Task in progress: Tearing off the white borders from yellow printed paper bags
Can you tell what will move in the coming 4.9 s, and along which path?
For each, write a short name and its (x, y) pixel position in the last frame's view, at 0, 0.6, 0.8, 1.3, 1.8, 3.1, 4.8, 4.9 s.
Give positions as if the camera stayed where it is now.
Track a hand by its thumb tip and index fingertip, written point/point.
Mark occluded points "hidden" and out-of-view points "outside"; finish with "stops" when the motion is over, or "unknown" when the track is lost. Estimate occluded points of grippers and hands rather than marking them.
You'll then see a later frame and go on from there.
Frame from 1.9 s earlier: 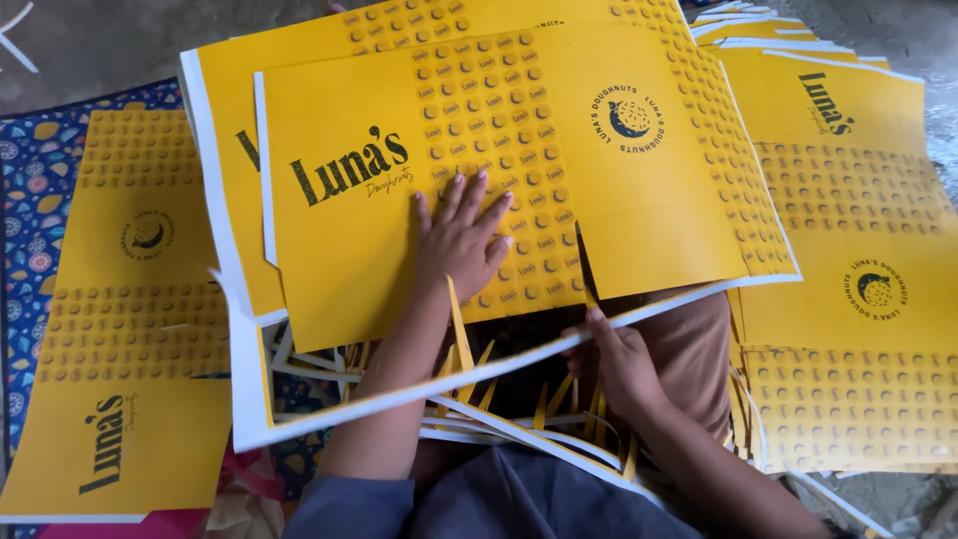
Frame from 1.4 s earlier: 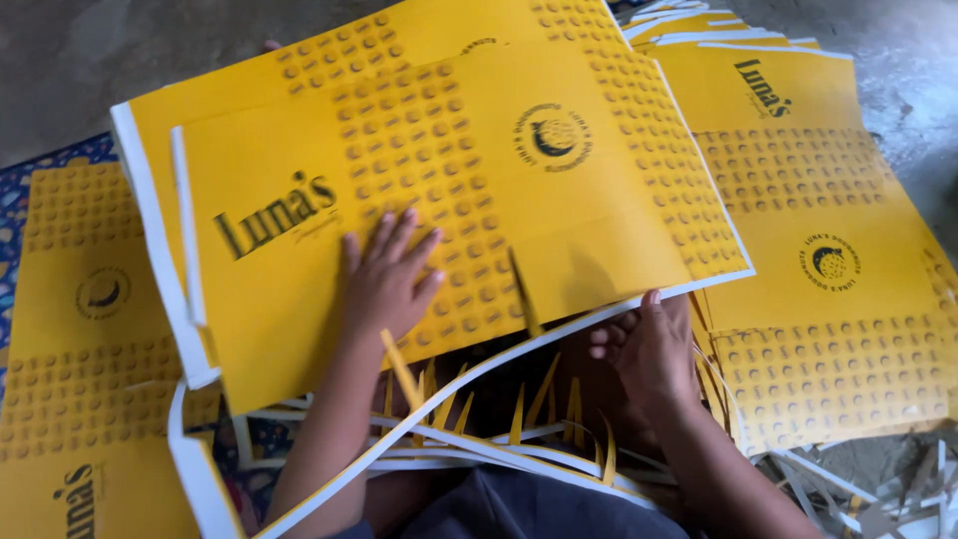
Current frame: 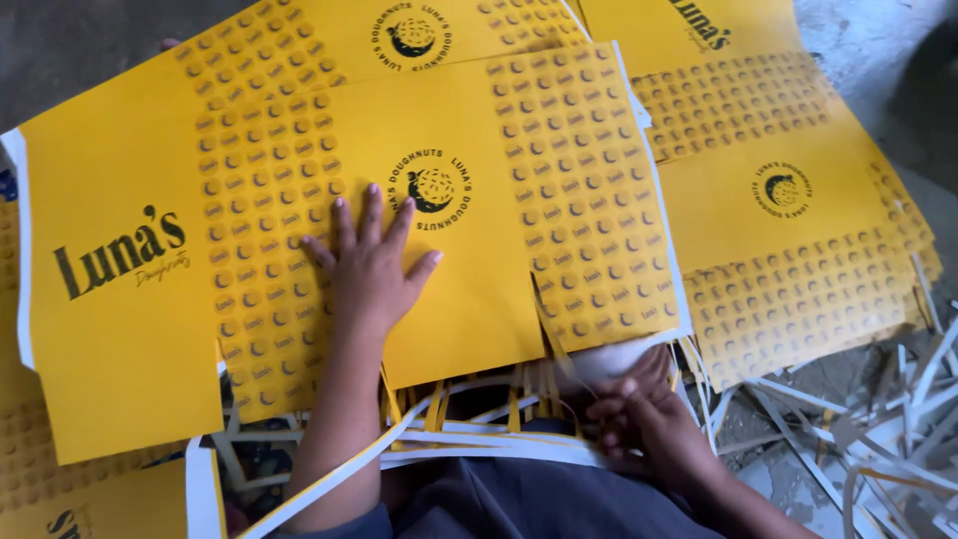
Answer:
yellow printed paper bag sheet: (341, 240) (334, 246) (335, 245) (334, 250) (340, 258) (340, 259) (352, 263) (353, 265)
white paper border strip: (501, 382) (590, 393) (616, 438) (631, 424) (621, 435) (640, 403) (634, 394) (666, 396)
left hand: (438, 252)/(408, 200) (422, 258)/(410, 215) (422, 257)/(410, 218) (425, 257)/(414, 222) (429, 262)/(417, 228) (422, 265)/(415, 226) (439, 264)/(436, 227) (439, 265)/(436, 228)
right hand: (623, 380)/(600, 390) (668, 363)/(660, 387) (666, 397)/(672, 428) (652, 297)/(643, 319) (644, 322)/(660, 357) (668, 266)/(650, 276) (740, 218)/(722, 219) (730, 198)/(689, 233)

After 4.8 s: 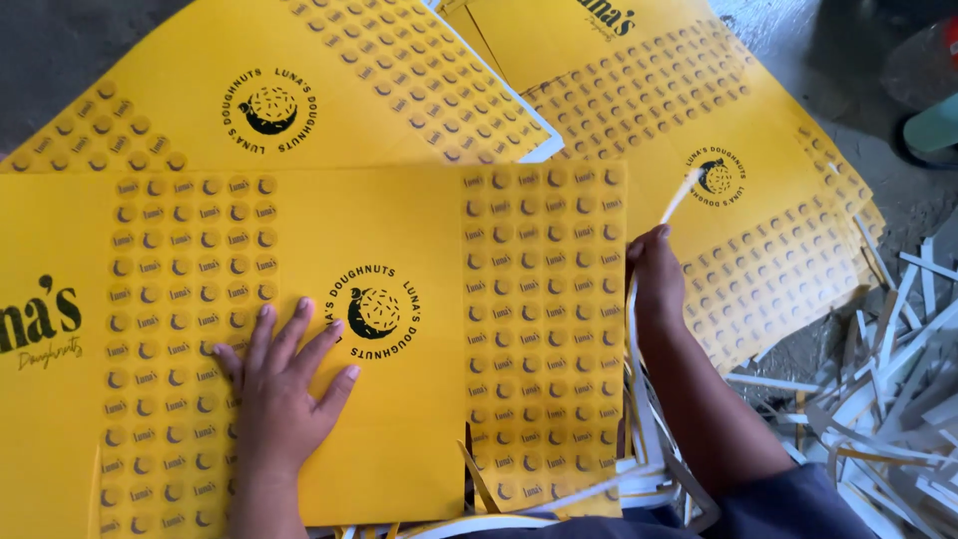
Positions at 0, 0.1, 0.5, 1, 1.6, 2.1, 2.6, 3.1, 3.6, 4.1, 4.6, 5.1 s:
yellow printed paper bag sheet: (284, 347) (285, 348) (258, 350) (345, 342) (700, 150) outside stops
yellow printed paper bag sheet: (195, 112) (195, 112) (195, 112) (195, 112) (195, 112) (195, 112) (195, 112) (195, 112) (195, 112) (233, 168) (226, 166) (226, 179)
white paper border strip: (584, 494) (614, 506) outside stops
white paper border strip: hidden hidden hidden hidden (372, 314) (372, 314) (372, 314) (372, 314) (372, 314) (372, 314) (257, 348) (300, 363)
left hand: (351, 370)/(340, 330) (353, 371)/(341, 330) (339, 347)/(314, 310) (395, 368)/(389, 326) (369, 371)/(358, 340) (315, 395)/(298, 367) (194, 463)/(146, 446) outside/(85, 535) outside/(106, 528) outside outside outside
right hand: (673, 242)/(656, 245) (657, 228)/(623, 270) (635, 271)/(626, 258) (647, 305)/(648, 318) (776, 337)/(774, 337) (775, 342)/(833, 364) (660, 261)/(694, 238) (283, 444)/(231, 425) (283, 393)/(240, 384) (242, 405)/(222, 392) (257, 362)/(250, 360) (256, 426)/(227, 403)

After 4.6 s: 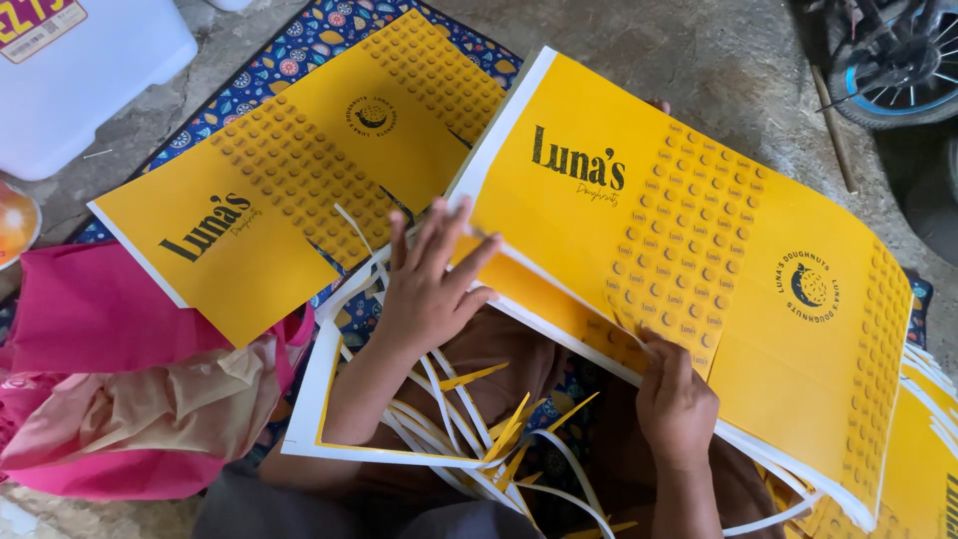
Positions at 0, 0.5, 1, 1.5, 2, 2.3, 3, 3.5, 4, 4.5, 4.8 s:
yellow printed paper bag sheet: (726, 252) (725, 258) (732, 252) (734, 263) (737, 265) (740, 273) (721, 290) (764, 284) (769, 301) (764, 301) (758, 298)
white paper border strip: (599, 317) (605, 358) (607, 372) (597, 371) (610, 370) (633, 390) (604, 395) (662, 458) (669, 475) (662, 484) (653, 483)
left hand: (502, 286)/(488, 241) (480, 262)/(467, 241) (492, 282)/(481, 256) (502, 301)/(500, 282) (479, 294)/(470, 262) (466, 319)/(464, 331) (404, 301)/(425, 251) (549, 428)/(560, 409) (535, 281)/(511, 246) (517, 238)/(515, 258) (507, 237)/(513, 255)
right hand: (657, 354)/(656, 348) (612, 371)/(629, 346) (609, 383)/(631, 338) (592, 380)/(610, 343) (623, 374)/(626, 345) (672, 402)/(666, 378) (622, 402)/(641, 407) (690, 393)/(682, 346) (690, 374)/(684, 368) (625, 373)/(648, 327) (602, 375)/(621, 321)

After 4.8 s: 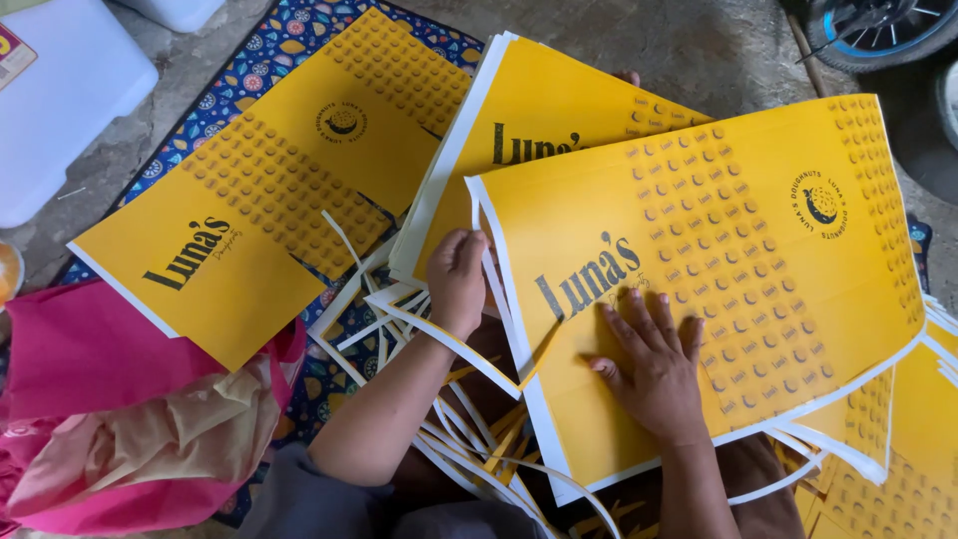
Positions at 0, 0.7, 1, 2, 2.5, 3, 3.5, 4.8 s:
yellow printed paper bag sheet: (733, 269) (749, 282) (748, 285) (781, 315) (807, 315) (807, 315) (838, 310) (832, 320)
white paper border strip: (464, 352) (464, 352) (464, 352) (464, 352) (464, 352) (456, 409) hidden hidden
white paper border strip: (651, 464) (645, 458) (644, 457) (667, 457) (690, 430) (729, 437) (759, 428) (754, 433)
left hand: (479, 233)/(487, 250) (520, 318)/(507, 287) (521, 339)/(506, 351) (557, 426)/(544, 437) (521, 382)/(515, 395) outside/(528, 477) (652, 302)/(653, 247) (654, 304)/(651, 248)
right hand: (589, 362)/(604, 306) (592, 351)/(613, 297) (592, 350)/(612, 298) (672, 356)/(691, 316) (689, 341)/(711, 309) (577, 438)/(548, 444) (635, 390)/(609, 410) (592, 405)/(568, 416)

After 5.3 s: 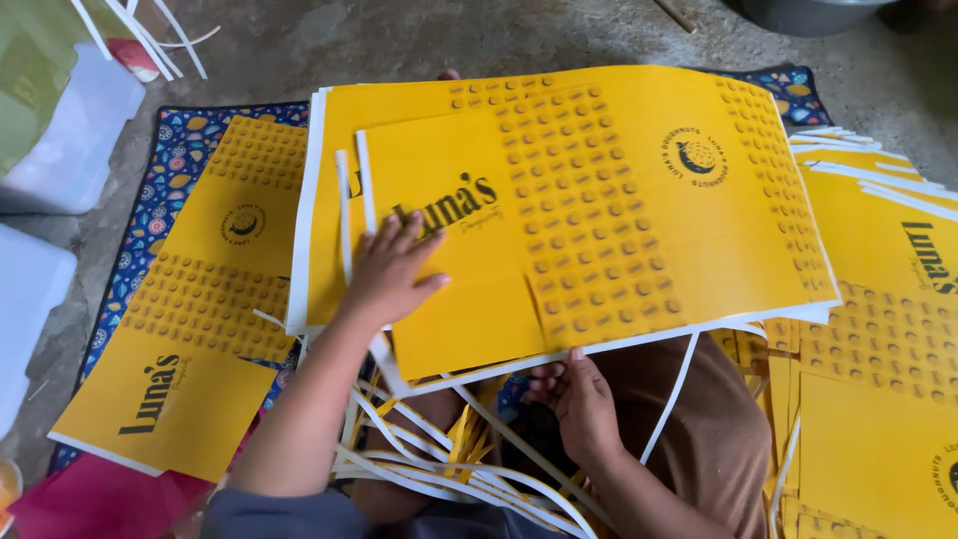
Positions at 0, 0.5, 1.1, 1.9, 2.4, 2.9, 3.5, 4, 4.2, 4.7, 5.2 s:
yellow printed paper bag sheet: (614, 210) (592, 232) (558, 230) (524, 246) (519, 249) (521, 250) (520, 261) (516, 284) (497, 274) (460, 249) (452, 239)
white paper border strip: (614, 344) (605, 366) (596, 361) (569, 384) (565, 385) (569, 411) (572, 413) (574, 469) (569, 462) (560, 425) (553, 449)
left hand: (448, 272)/(442, 228) (546, 238)/(534, 187) (516, 229)/(503, 180) (468, 246)/(458, 198) (464, 248)/(456, 197) (463, 249)/(456, 199) (461, 258)/(461, 211) (507, 268)/(488, 219) (578, 317)/(552, 251) (565, 273)/(539, 217) (545, 268)/(524, 210)
right hand: (574, 352)/(551, 370) (525, 369)/(511, 387) (556, 356)/(530, 380) (553, 369)/(538, 375) (600, 380)/(567, 400) (618, 390)/(605, 395) (674, 403)/(667, 405) (677, 474)/(725, 468) (633, 461)/(646, 451) (580, 417)/(569, 420) (626, 454)/(614, 471)

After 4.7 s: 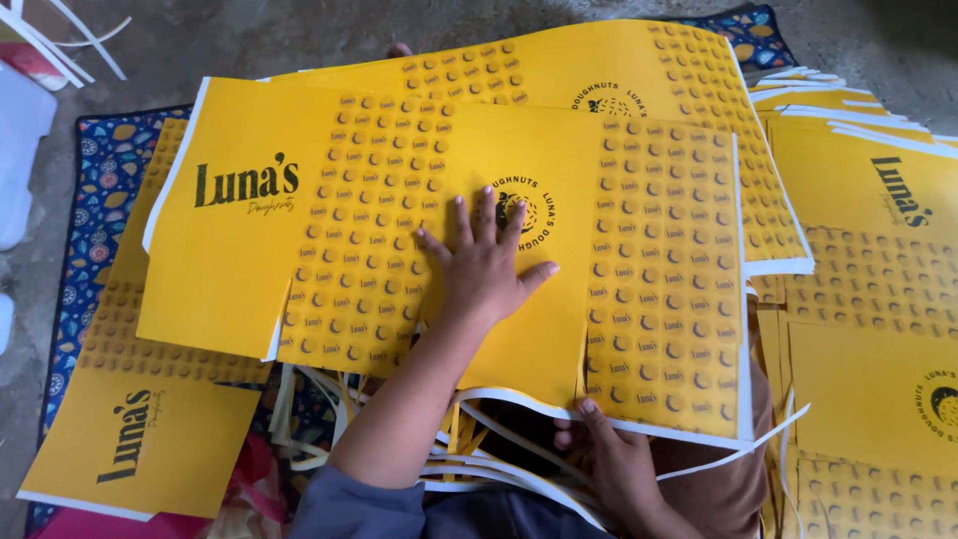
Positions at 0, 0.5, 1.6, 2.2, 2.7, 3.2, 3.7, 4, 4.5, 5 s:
yellow printed paper bag sheet: (442, 247) (431, 238) (432, 232) (433, 230) (441, 230) (437, 230) (438, 230) (438, 230) (436, 216) (443, 223)
white paper border strip: (569, 415) (564, 438) (555, 454) (556, 453) (546, 463) (542, 462) (571, 445) (593, 410) (586, 458) (603, 440)
left hand: (557, 260)/(521, 201) (535, 258)/(504, 196) (510, 268)/(498, 200) (511, 268)/(499, 201) (509, 276)/(503, 206) (508, 277)/(502, 208) (508, 278)/(502, 208) (509, 277)/(504, 207) (505, 268)/(500, 199) (505, 269)/(500, 200)
right hand: (587, 401)/(576, 406) (638, 432)/(627, 451) (619, 460)/(596, 459) (658, 406)/(637, 403) (645, 430)/(626, 429) (644, 434)/(627, 430) (667, 421)/(641, 408) (686, 362)/(668, 350) (670, 387)/(671, 351) (700, 349)/(668, 322)

